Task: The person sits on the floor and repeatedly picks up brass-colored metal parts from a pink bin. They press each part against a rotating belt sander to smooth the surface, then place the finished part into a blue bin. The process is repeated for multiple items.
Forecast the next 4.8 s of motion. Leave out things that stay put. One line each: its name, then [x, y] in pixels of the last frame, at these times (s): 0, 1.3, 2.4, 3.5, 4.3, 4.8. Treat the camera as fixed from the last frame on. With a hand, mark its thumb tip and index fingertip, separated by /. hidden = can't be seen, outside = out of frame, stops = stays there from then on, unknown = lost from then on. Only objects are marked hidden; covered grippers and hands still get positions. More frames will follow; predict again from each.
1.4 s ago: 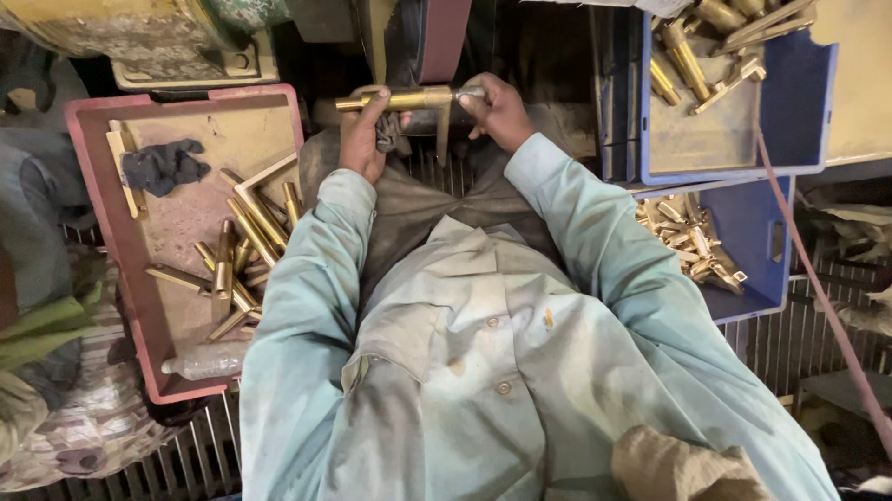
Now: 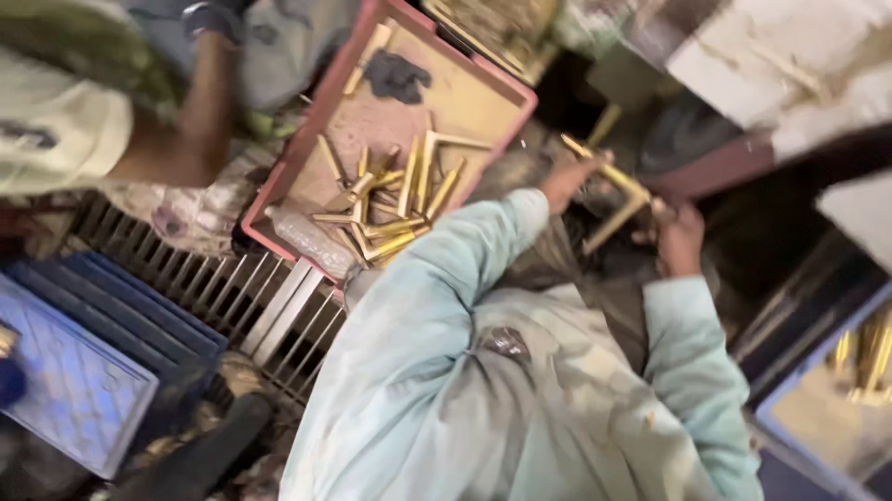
L-shaped brass handle: [620, 181] [646, 168] [633, 152] [644, 150] [651, 150] [640, 154]
short steel tube tool: [663, 207] [718, 215] [687, 177] [695, 173] [710, 178] [686, 176]
left hand: [607, 155]/[604, 159] [640, 157]/[637, 142] [631, 134]/[621, 133] [635, 138]/[628, 131] [640, 142]/[637, 127] [641, 139]/[632, 139]
right hand: [656, 204]/[652, 192] [698, 218]/[718, 205] [677, 173]/[678, 174] [688, 172]/[692, 168] [699, 180]/[714, 172] [689, 171]/[683, 174]

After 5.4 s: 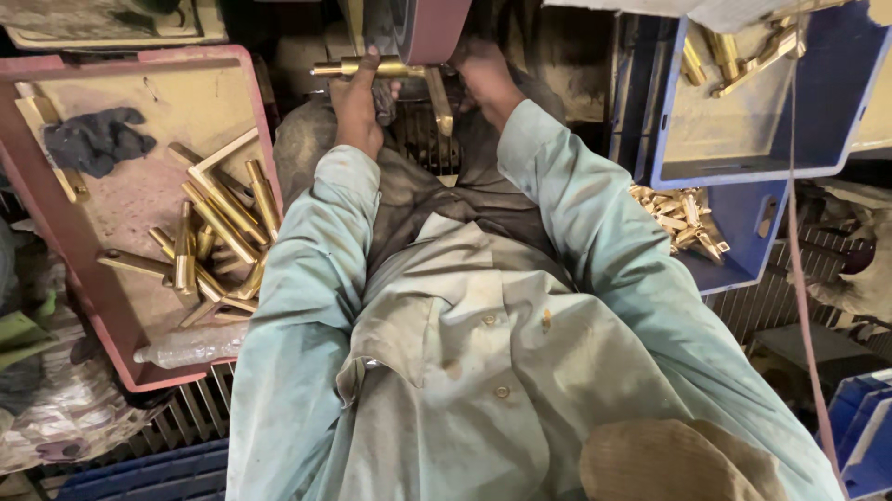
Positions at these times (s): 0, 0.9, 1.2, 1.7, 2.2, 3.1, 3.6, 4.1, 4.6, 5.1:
L-shaped brass handle: [393, 68] [390, 55] [390, 57] [394, 62] [384, 56] [391, 75] [397, 73] [353, 88] [359, 93] [379, 73]
short steel tube tool: [461, 56] [467, 53] [467, 51] [452, 54] [460, 48] [446, 71] [451, 67] [467, 138] [478, 116] [477, 73]
small dark gray rag: [383, 103] [379, 98] [380, 98] [382, 101] [374, 95] [381, 110] [384, 110] [336, 123] [353, 137] [356, 118]
left hand: [374, 49]/[374, 61] [371, 52]/[365, 38] [374, 55]/[368, 42] [370, 47]/[375, 60] [371, 61]/[357, 38] [370, 54]/[369, 70] [377, 63]/[376, 65] [311, 63]/[311, 45] [346, 83]/[330, 69] [351, 69]/[341, 57]
right hand: [446, 47]/[449, 58] [457, 60]/[462, 44] [454, 54]/[459, 44] [447, 40]/[454, 53] [457, 55]/[457, 35] [448, 49]/[451, 62] [461, 51]/[461, 61] [462, 150]/[477, 123] [465, 123]/[465, 101] [460, 83]/[469, 66]

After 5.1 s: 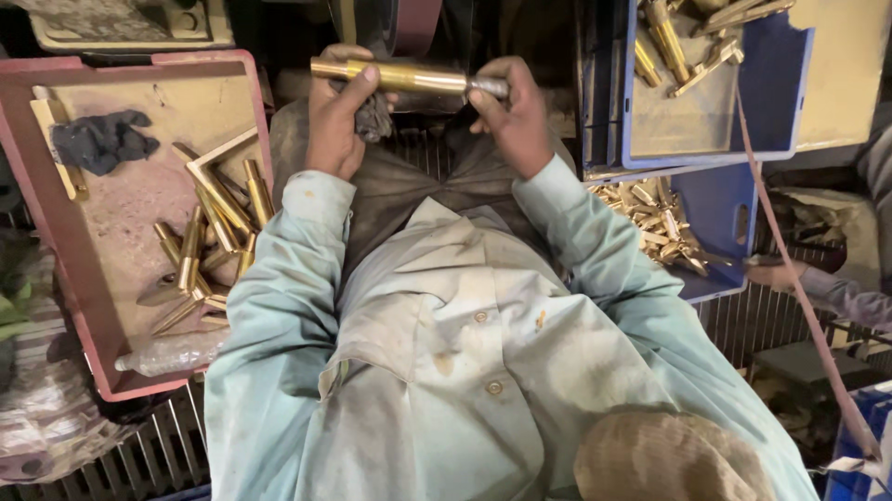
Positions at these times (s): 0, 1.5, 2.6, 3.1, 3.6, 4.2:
L-shaped brass handle: [397, 77] [397, 66] [409, 143] [438, 96] [442, 134] [435, 117]
short steel tube tool: [488, 86] [466, 66] [476, 238] [486, 208] [515, 206] [530, 143]
small dark gray rag: [372, 117] [380, 100] [380, 139] [421, 120] [382, 116] [398, 149]
left hand: [373, 70]/[363, 58] [370, 57]/[366, 50] [348, 72]/[397, 60] [475, 142]/[399, 10] [421, 114]/[406, 80] [392, 114]/[380, 90]
right hand: [472, 93]/[480, 79] [457, 65]/[460, 62] [463, 250]/[447, 220] [472, 215]/[464, 195] [491, 210]/[493, 185] [505, 149]/[523, 124]

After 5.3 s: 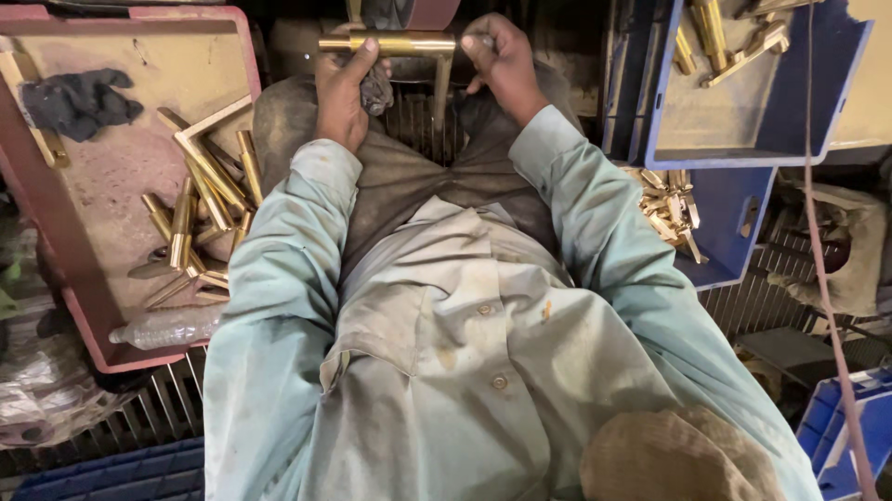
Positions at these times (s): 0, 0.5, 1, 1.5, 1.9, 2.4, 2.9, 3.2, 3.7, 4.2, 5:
L-shaped brass handle: [400, 45] [402, 49] [390, 35] [398, 45] [397, 46] [366, 69] [347, 135] [416, 145] [430, 144] [228, 191] [204, 193]
short steel tube tool: [477, 43] [463, 45] [467, 36] [452, 42] [457, 44] [471, 125] [541, 152] [494, 179] [507, 103] [477, 142] [464, 154]
small dark gray rag: [375, 89] [380, 93] [371, 83] [375, 86] [373, 87] [344, 93] [315, 123] [352, 139] [405, 162] [330, 148] [257, 135]
left hand: [373, 42]/[368, 34] [373, 34]/[374, 43] [361, 39]/[344, 12] [363, 29]/[356, 28] [364, 32]/[356, 31] [299, 8]/[308, 12] [293, 36]/[325, 33] [428, 101]/[425, 92] [431, 97]/[425, 88] [205, 158]/[190, 151] [273, 124]/[262, 111]
right hand: [465, 41]/[466, 41] [461, 33]/[467, 46] [462, 43]/[465, 23] [459, 29]/[462, 31] [464, 29]/[468, 35] [465, 134]/[476, 103] [519, 163]/[516, 155] [459, 185]/[469, 161] [480, 99]/[491, 108] [457, 146]/[470, 153] [450, 161]/[460, 161]

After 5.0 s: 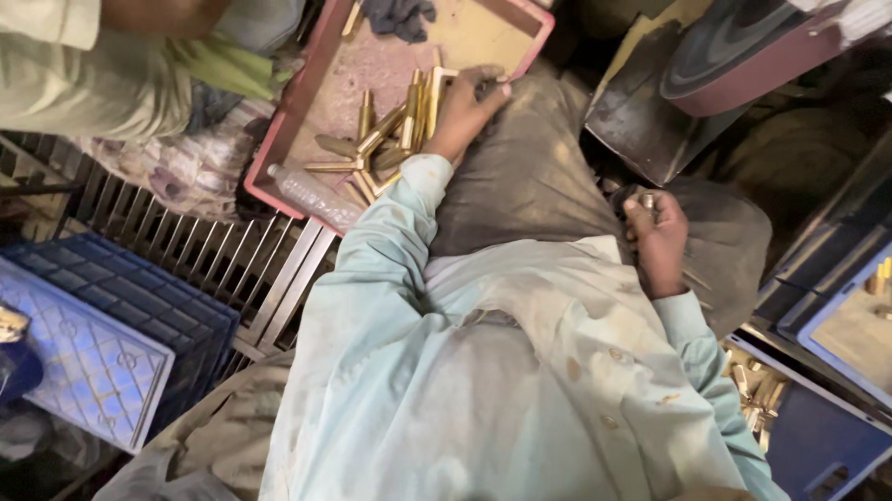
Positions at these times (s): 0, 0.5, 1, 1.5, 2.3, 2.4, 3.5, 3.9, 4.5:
L-shaped brass handle: outside outside outside outside outside outside [625, 209] [539, 184] [525, 178]
short steel tube tool: [647, 205] [632, 166] [662, 168] [877, 217] hidden hidden [719, 252] hidden hidden
small dark gray rag: [485, 88] [454, 87] [419, 86] [581, 219] [582, 208] [583, 205] [630, 207] [604, 198] [556, 217]
left hand: [506, 87]/[500, 71] [467, 68]/[461, 51] [431, 87]/[443, 80] [588, 215]/[602, 200] [590, 209]/[602, 195] [594, 205]/[606, 191] [618, 214]/[628, 190] [603, 200]/[589, 180] [581, 188]/[570, 178]
right hand: [629, 203]/[637, 208] [613, 177]/[627, 161] [649, 174]/[658, 154] [870, 203]/[862, 215] [784, 212]/[776, 217] [791, 215]/[785, 222] [707, 255]/[691, 242] [613, 254]/[619, 217] [584, 255]/[593, 214]

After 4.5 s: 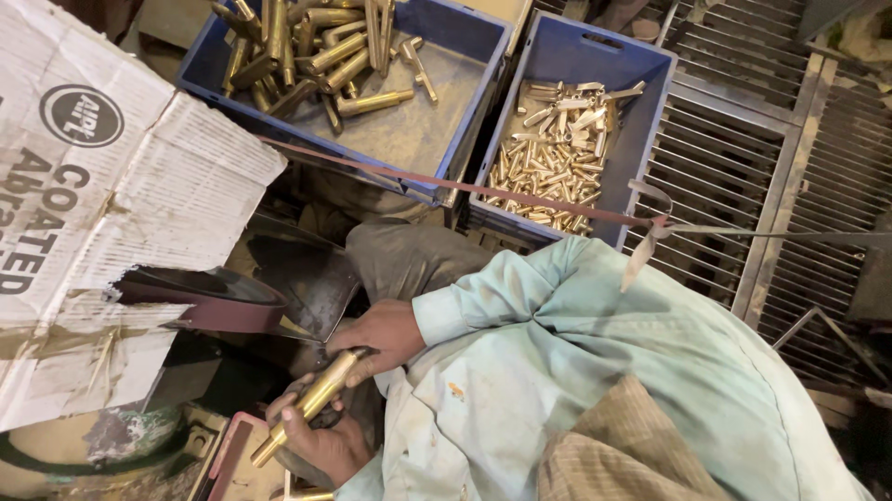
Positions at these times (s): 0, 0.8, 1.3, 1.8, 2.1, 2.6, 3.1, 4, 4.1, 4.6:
L-shaped brass handle: [312, 401] [328, 389] [299, 384] [253, 254] [270, 240] [275, 233] [277, 235] [241, 309] [239, 316] [248, 246]
short steel tube tool: hidden hidden [331, 304] [303, 174] [305, 169] [313, 162] [313, 168] [324, 206] [322, 207] [294, 169]
small dark gray rag: [321, 413] [304, 383] [317, 408] [279, 274] [296, 258] [298, 252] [302, 254] [281, 314] [282, 319] [278, 257]
left hand: [284, 413]/[291, 397] [317, 401]/[303, 389] [297, 409]/[284, 398] [240, 260]/[244, 255] [260, 244]/[265, 240] [261, 238]/[263, 235] [264, 241]/[269, 241] [258, 301]/[241, 293] [254, 304]/[241, 297] [243, 245]/[243, 242]
right hand: [357, 385]/[335, 355] [370, 376]/[359, 352] [336, 313]/[317, 306] [306, 191]/[302, 182] [306, 183]/[307, 176] [308, 175]/[311, 168] [308, 181]/[308, 174] [327, 217]/[307, 198] [327, 223]/[306, 199] [297, 185]/[293, 176]

